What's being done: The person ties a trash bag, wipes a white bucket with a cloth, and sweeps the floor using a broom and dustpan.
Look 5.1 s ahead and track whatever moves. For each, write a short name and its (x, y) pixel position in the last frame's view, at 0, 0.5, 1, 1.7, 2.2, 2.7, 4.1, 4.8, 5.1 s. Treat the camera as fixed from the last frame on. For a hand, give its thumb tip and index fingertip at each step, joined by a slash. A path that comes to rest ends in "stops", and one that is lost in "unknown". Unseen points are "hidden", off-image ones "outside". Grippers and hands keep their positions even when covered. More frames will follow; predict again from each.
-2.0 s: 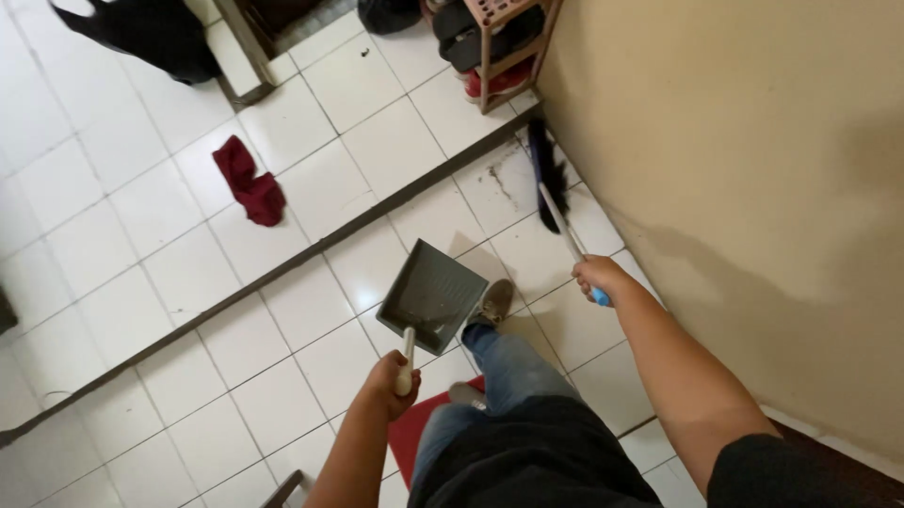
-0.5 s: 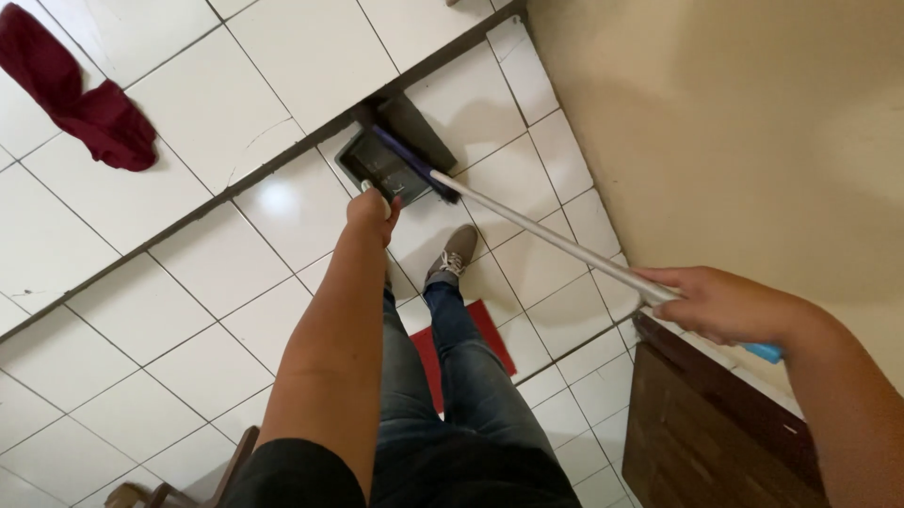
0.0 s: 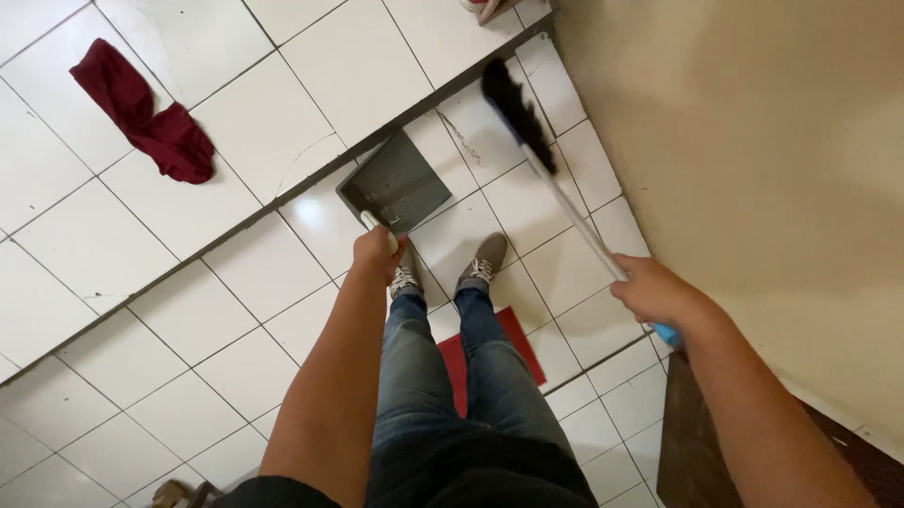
broom with black bristles and blue-tipped handle: (561, 198) (575, 206) (522, 261) (421, 286) (441, 262) (457, 248) (447, 250) (388, 278) (368, 318)
gray long-handled dustpan: (391, 188) (389, 193) (381, 204) (326, 230) (325, 238) (313, 248) (266, 279) stops
left hand: (384, 227)/(387, 230) (382, 234)/(384, 233) (355, 244)/(359, 244) (327, 259)/(329, 255) (309, 270)/(313, 270) (290, 283)/(298, 283) (244, 326)/(253, 328) (255, 323)/(264, 324) (271, 338)/(276, 341)
right hand: (620, 288)/(618, 256) (655, 313)/(649, 273) (631, 349)/(614, 311) (525, 344)/(506, 307) (533, 335)/(522, 295) (537, 327)/(528, 288) (525, 321)/(519, 285) (478, 341)/(467, 300) (487, 386)/(467, 342)

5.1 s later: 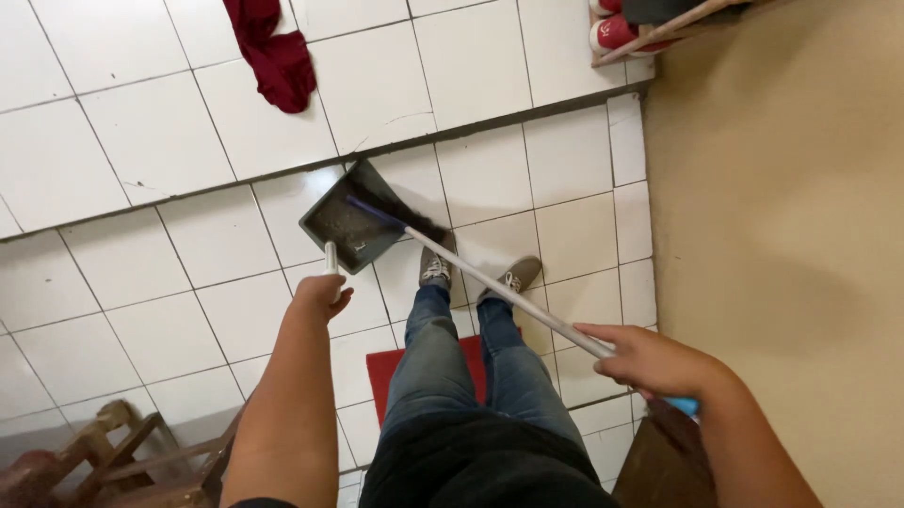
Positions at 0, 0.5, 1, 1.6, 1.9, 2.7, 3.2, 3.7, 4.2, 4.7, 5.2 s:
broom with black bristles and blue-tipped handle: (487, 281) (632, 270) (645, 392) (652, 367) (683, 357) (811, 289) (831, 174) (825, 156) (800, 128) (805, 121) (805, 121)
gray long-handled dustpan: (352, 219) (435, 193) (497, 202) (568, 182) (573, 182) (607, 160) (613, 140) (624, 143) (616, 129) stops
left hand: (342, 278)/(340, 284) (337, 319)/(342, 311) (470, 253)/(459, 254) (509, 275)/(506, 266) (554, 245)/(545, 240) (774, 173)/(779, 147) (769, 140)/(776, 131) (792, 110)/(802, 97) (729, 70)/(718, 66) outside outside
right hand: (601, 370)/(576, 329) (692, 414)/(692, 373) (636, 450)/(630, 446) (672, 499)/(663, 466) (710, 475)/(706, 440) outside outside outside (886, 73)/(889, 117) outside outside

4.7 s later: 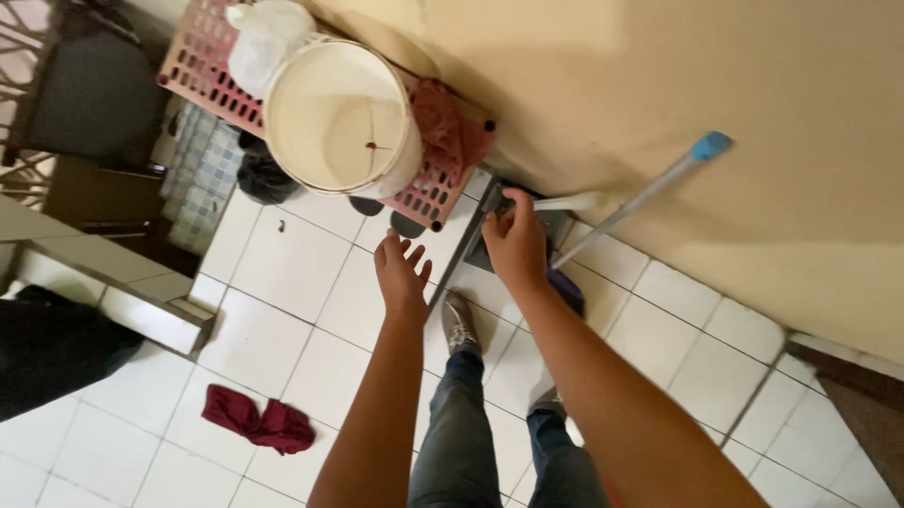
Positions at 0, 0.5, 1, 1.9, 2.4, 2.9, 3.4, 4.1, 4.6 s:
white plastic bucket: (343, 120) (343, 120) (357, 135) outside outside outside outside outside outside
pink cloth: (445, 127) (454, 127) (508, 240) outside outside outside outside outside outside
left hand: (402, 232)/(405, 232) (340, 196)/(311, 205) (359, 198)/(340, 176) outside outside outside outside outside outside
right hand: (503, 210)/(523, 193) (446, 189)/(451, 153) (592, 247)/(566, 215) outside outside outside outside outside outside

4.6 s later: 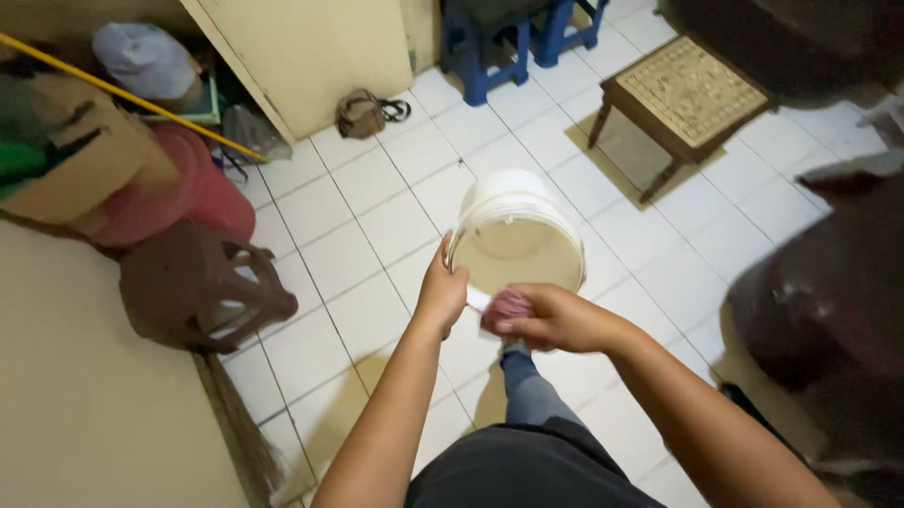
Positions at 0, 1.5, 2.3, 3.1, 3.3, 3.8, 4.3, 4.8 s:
white plastic bucket: (516, 237) outside outside outside outside outside outside outside
pink cloth: (506, 312) outside outside outside outside outside outside outside
left hand: (463, 268)/(459, 231) outside outside outside outside outside outside outside
right hand: (509, 320)/(505, 311) outside outside outside outside outside outside outside

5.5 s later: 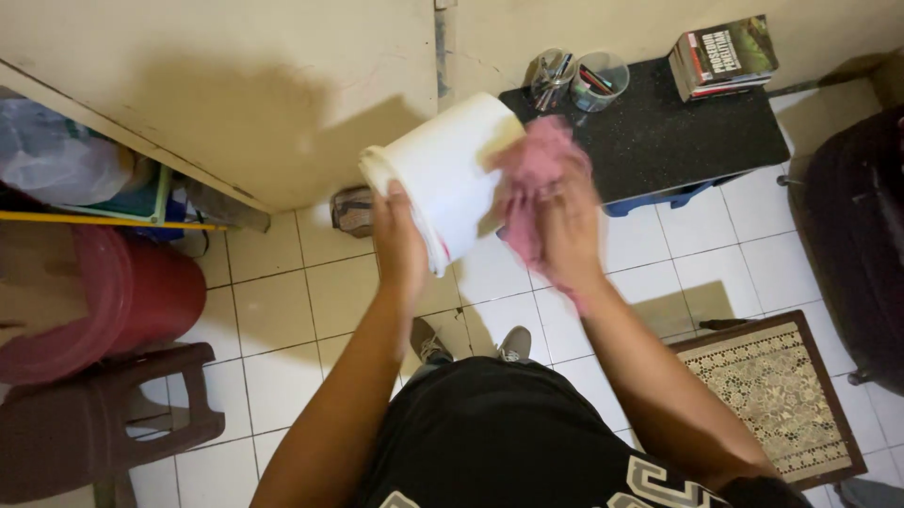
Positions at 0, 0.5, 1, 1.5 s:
white plastic bucket: (445, 179) (444, 192) (463, 211) (479, 222)
pink cloth: (537, 176) (528, 152) (525, 172) (541, 177)
left hand: (392, 188)/(404, 176) (499, 230)/(481, 216) (484, 277)/(493, 262) (460, 249)/(431, 222)
right hand: (560, 190)/(550, 175) (529, 181)/(523, 159) (512, 194)/(514, 181) (539, 197)/(541, 188)

